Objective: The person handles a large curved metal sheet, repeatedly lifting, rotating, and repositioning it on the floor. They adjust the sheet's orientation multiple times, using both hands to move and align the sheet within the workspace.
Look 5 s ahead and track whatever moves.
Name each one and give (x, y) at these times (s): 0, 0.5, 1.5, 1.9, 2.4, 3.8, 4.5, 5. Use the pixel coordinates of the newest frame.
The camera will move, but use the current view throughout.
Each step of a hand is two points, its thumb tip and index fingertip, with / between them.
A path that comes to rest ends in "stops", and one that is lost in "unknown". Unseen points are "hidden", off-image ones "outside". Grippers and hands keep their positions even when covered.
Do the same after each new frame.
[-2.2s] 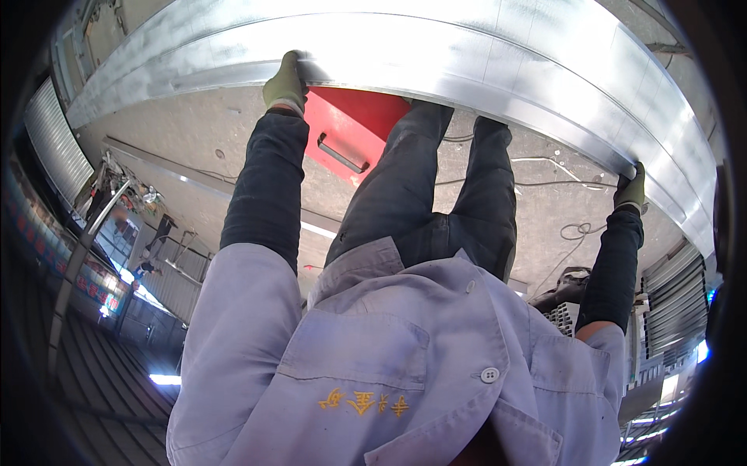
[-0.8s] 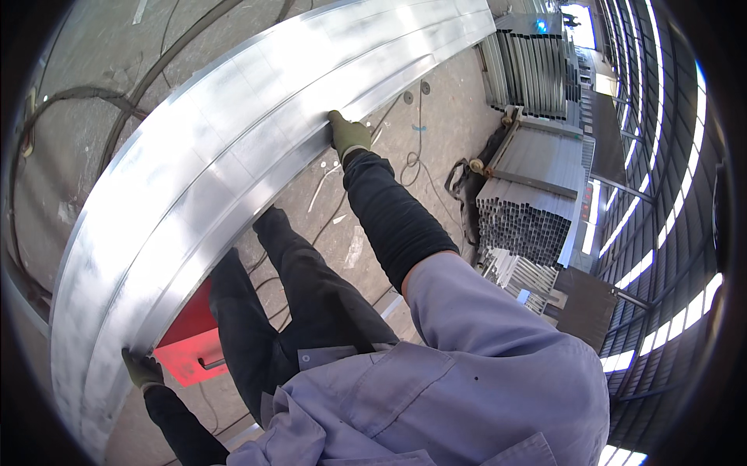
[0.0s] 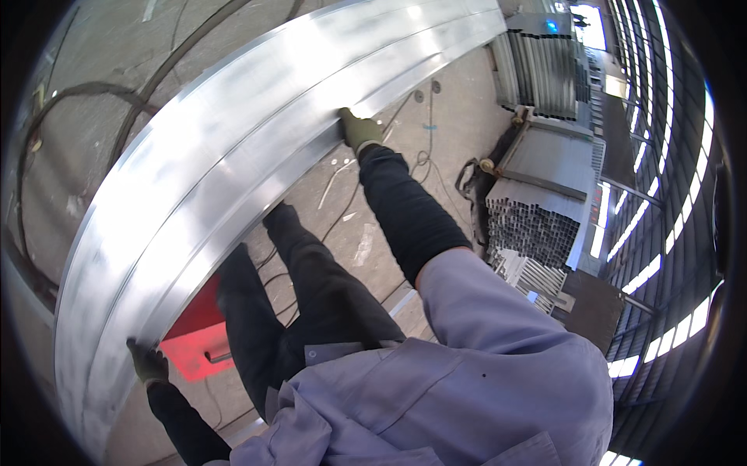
long narrow aluminum bar: (231, 224) (224, 227) (225, 226) (210, 249) (192, 282) (180, 297) stops
small thin metal scriber: hidden hidden hidden hidden (178, 262) (156, 309) stops
right hand: (341, 112)/(352, 128) (340, 105)/(340, 129) (339, 109)/(344, 127) (358, 117)/(357, 123) (167, 273)/(168, 265) (160, 310)/(158, 302) stops

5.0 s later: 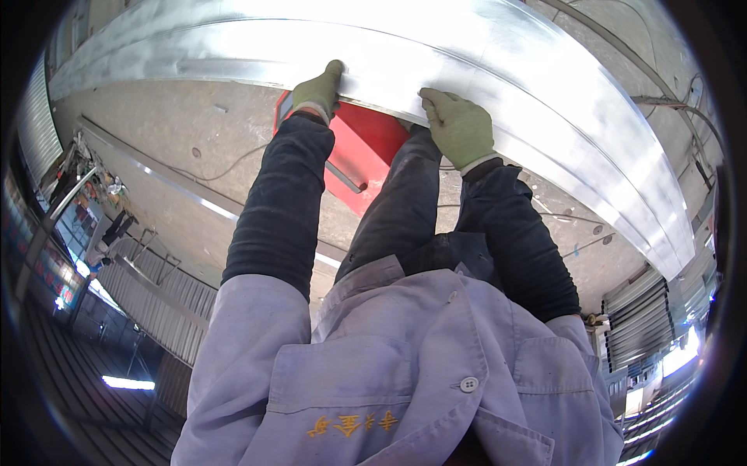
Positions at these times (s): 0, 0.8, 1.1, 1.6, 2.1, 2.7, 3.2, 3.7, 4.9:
long narrow aluminum bar: (417, 110) (457, 127) (463, 132) (464, 134) (463, 138) (459, 139) (452, 142) (452, 147) (455, 119)
small thin metal scriber: (421, 92) (550, 156) (584, 180) (617, 209) (630, 221) (639, 229) (642, 234) (643, 237) hidden
left hand: (343, 67)/(340, 88) (328, 61)/(325, 82) (312, 59)/(310, 80) (300, 55)/(296, 76) (293, 54)/(286, 76) (286, 53)/(282, 76) (277, 55)/(277, 74) (279, 56)/(278, 75) (305, 57)/(313, 71)
right hand: (428, 104)/(427, 94) (554, 164)/(552, 158) (589, 186)/(587, 183) (621, 212)/(619, 209) (634, 223)/(632, 221) (643, 227)/(641, 229) (648, 230)/(645, 231) (649, 234)/(647, 236) (553, 220)/(552, 214)

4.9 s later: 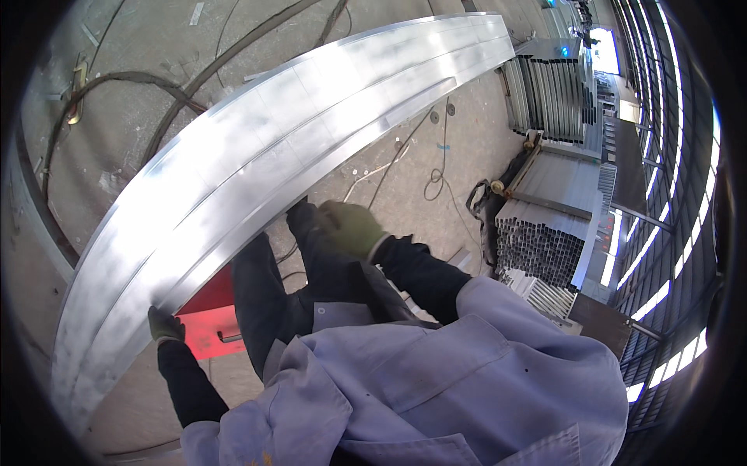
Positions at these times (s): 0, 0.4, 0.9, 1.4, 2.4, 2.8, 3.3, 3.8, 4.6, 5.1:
long narrow aluminum bar: (251, 224) (266, 243) (319, 309) (344, 317) (376, 329) (382, 351) (354, 391) (323, 417) (229, 435) (166, 425)
left hand: (151, 304)/(164, 305) (171, 347)/(181, 348) (250, 424)/(248, 412) (285, 419)/(280, 414) (340, 406)/(343, 401) (370, 408)/(364, 405) (360, 432)/(363, 425) (331, 452)/(332, 445) outside (143, 458)/(145, 451)
right hand: (323, 215)/(325, 208) (421, 193)/(414, 193) (404, 160)/(390, 178) (402, 170)/(404, 182) (410, 198)/(417, 203) (386, 234)/(396, 235) (328, 333)/(340, 326) (291, 368)/(303, 360) (202, 381)/(218, 376) (179, 380)/(190, 376)

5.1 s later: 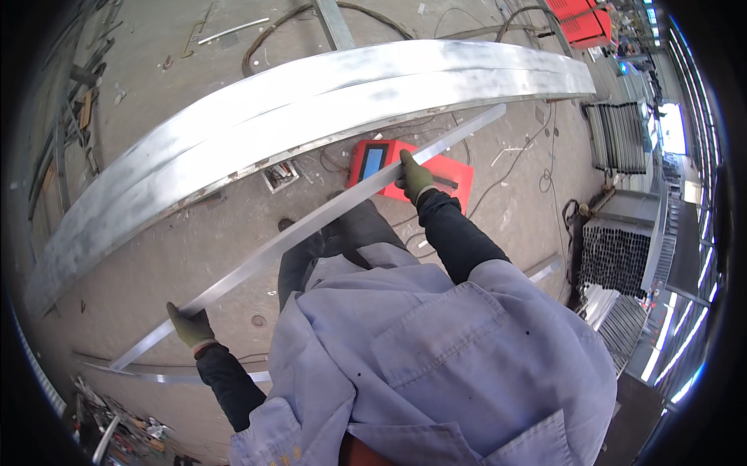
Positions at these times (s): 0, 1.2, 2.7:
long narrow aluminum bar: (303, 228) (254, 175) (267, 176)
left hand: (167, 304)/(178, 299) (163, 199)/(177, 215) (163, 209)/(173, 230)
right hand: (404, 150)/(399, 168) (390, 112)/(389, 123) (358, 124)/(369, 141)

